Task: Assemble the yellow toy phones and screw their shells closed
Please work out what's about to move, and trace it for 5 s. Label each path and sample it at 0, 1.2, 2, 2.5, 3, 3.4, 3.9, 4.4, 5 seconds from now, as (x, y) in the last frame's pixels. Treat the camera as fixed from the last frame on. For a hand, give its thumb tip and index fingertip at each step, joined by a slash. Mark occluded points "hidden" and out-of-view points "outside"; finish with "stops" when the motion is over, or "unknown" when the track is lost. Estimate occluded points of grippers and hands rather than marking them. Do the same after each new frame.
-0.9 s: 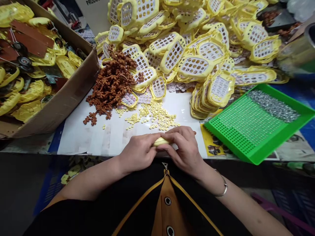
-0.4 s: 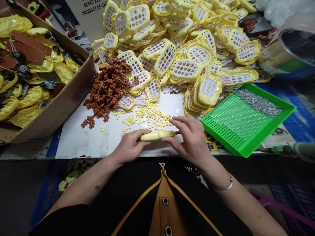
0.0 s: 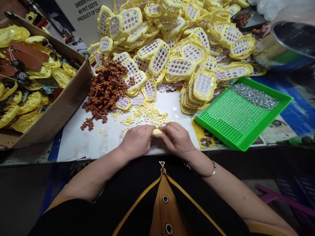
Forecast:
yellow toy phone with brown antlers: (157, 132) (186, 137) (204, 135) (203, 135) (199, 139) (198, 139) stops
grey electric screwdriver: (304, 140) outside outside outside hidden outside outside hidden outside
left hand: (149, 136)/(154, 133) (196, 135)/(196, 131) (218, 132)/(211, 131) (214, 134)/(209, 131) (211, 137)/(203, 132) (210, 138)/(205, 132) (209, 140)/(206, 133) (208, 138)/(201, 132) (209, 138)/(200, 132)
right hand: (157, 132)/(158, 132) outside outside (312, 119)/outside outside (291, 142)/outside (231, 143)/(251, 133) outside (314, 120)/outside

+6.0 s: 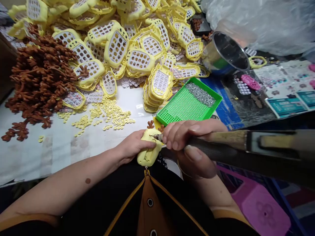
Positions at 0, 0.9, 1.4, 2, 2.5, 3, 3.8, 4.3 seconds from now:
yellow toy phone with brown antlers: (150, 147) (148, 146) (149, 147) (147, 148) (146, 150) (148, 139) (147, 131) (145, 129)
grey electric screwdriver: (244, 149) (225, 128) (226, 116) (224, 143) (244, 156) outside (313, 132) (247, 170)
left hand: (160, 147)/(160, 138) (158, 149)/(158, 138) (158, 151)/(159, 139) (158, 148)/(157, 143) (158, 149)/(158, 145) (156, 134)/(154, 127) (151, 129)/(147, 116) (148, 125)/(142, 114)
right hand: (185, 151)/(195, 133) (193, 135)/(196, 122) (194, 117)/(194, 107) (164, 146)/(170, 136) (161, 154)/(167, 144) (237, 146)/(253, 136) (227, 122)/(241, 114) (193, 164)/(204, 150)

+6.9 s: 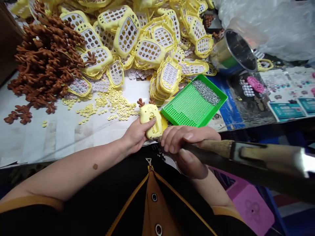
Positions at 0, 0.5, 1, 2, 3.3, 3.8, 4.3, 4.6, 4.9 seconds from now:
yellow toy phone with brown antlers: (151, 121) (150, 124) (157, 134) (150, 130) (147, 128) (100, 169) (65, 154) outside outside
grey electric screwdriver: (241, 161) (241, 142) (283, 149) (279, 179) (204, 168) hidden hidden hidden hidden
left hand: (157, 119)/(157, 116) (157, 123)/(153, 114) (163, 143)/(165, 145) (155, 132)/(157, 123) (152, 132)/(148, 108) (109, 157)/(119, 129) (57, 164)/(78, 138) (23, 165)/(47, 139) outside
right hand: (176, 155)/(189, 143) (199, 143)/(208, 131) (251, 155)/(272, 138) (223, 172)/(248, 154) (167, 160)/(171, 154) (148, 164)/(150, 140) (95, 153)/(101, 141) (72, 158)/(78, 143) (70, 164)/(74, 151)

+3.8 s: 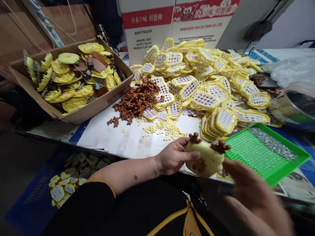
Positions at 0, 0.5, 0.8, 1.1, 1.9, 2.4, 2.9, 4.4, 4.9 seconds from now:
yellow toy phone with brown antlers: (205, 158) (155, 147) (134, 141) (56, 178) hidden hidden hidden hidden hidden
yellow phone back shell: hidden hidden hidden hidden hidden hidden (60, 63) (124, 99) (136, 114)
green and brown circuit board: hidden hidden hidden hidden hidden hidden hidden (148, 121) (156, 130)
small round black speaker: hidden hidden hidden hidden hidden hidden hidden (139, 133) (147, 134)
left hand: (202, 155)/(197, 143) (158, 150)/(160, 141) (140, 144)/(143, 135) (67, 147)/(73, 135) (58, 69)/(50, 57) (84, 95)/(96, 91) (75, 63)/(55, 52) (126, 92)/(140, 91) (134, 102)/(145, 104)
right hand: (214, 185)/(213, 164) (162, 156)/(162, 150) (147, 153)/(146, 146) (140, 158)/(138, 151) (133, 147)/(132, 150) (135, 149)/(133, 152) (135, 151)/(132, 153) (147, 129)/(144, 110) (151, 136)/(146, 128)

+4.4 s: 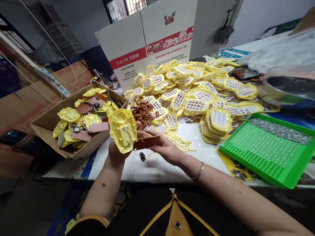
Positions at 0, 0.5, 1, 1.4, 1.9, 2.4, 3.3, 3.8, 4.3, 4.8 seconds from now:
yellow phone back shell: (123, 130) (136, 138) (131, 133) (134, 136) (158, 150) (164, 152) (168, 154) (169, 155) (160, 147) (167, 161)
green and brown circuit board: (147, 142) (157, 149) (136, 159) (139, 161) (171, 165) (177, 173) (181, 166) (181, 168) (174, 157) (178, 140)
small round black speaker: (142, 157) (150, 155) (148, 146) (157, 142) (160, 146) (166, 146) (172, 143) (171, 145) (158, 138) (168, 151)
left hand: (123, 125)/(134, 119) (132, 130)/(142, 127) (121, 128)/(136, 120) (129, 134)/(139, 124) (149, 147)/(170, 141) (152, 145)/(175, 151) (158, 147)/(178, 146) (165, 150)/(176, 147) (162, 139)/(160, 136) (166, 148)/(170, 150)
right hand: (148, 151)/(143, 133) (154, 156)/(148, 149) (154, 163)/(151, 150) (156, 147)/(157, 141) (162, 149)/(163, 147) (173, 150)/(166, 146) (177, 147)/(173, 141) (175, 148)/(170, 145) (174, 158)/(172, 136) (180, 142)/(176, 145)

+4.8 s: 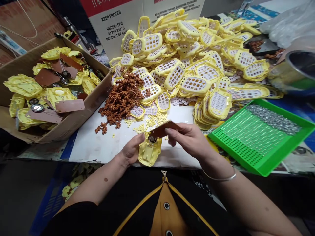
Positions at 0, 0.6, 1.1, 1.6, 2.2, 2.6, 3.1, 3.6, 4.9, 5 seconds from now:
yellow phone back shell: (150, 149) (151, 152) (151, 150) (151, 145) (151, 145) (148, 144) (146, 141) (145, 140) (147, 145) (150, 149)
green and brown circuit board: (165, 129) (166, 130) (173, 134) (170, 136) (164, 140) (155, 141) (152, 142) (151, 144) (149, 145) (150, 149)
small round black speaker: (152, 138) (154, 140) (154, 138) (151, 135) (152, 133) (149, 131) (147, 130) (147, 130) (148, 133) hidden
left hand: (150, 136)/(155, 136) (156, 143)/(157, 140) (158, 144)/(156, 143) (155, 139)/(153, 140) (153, 138)/(153, 139) (152, 137)/(152, 135) (151, 136)/(151, 134) (150, 136)/(150, 134) (150, 140)/(151, 139) (153, 144)/(153, 143)
right hand: (166, 132)/(162, 133) (166, 134)/(165, 122) (172, 130)/(174, 121) (169, 133)/(175, 130) (167, 137)/(167, 134) (157, 140)/(160, 142) (153, 141)/(156, 144) (152, 142)/(156, 145) (155, 138)/(153, 130) (154, 137)/(147, 132)

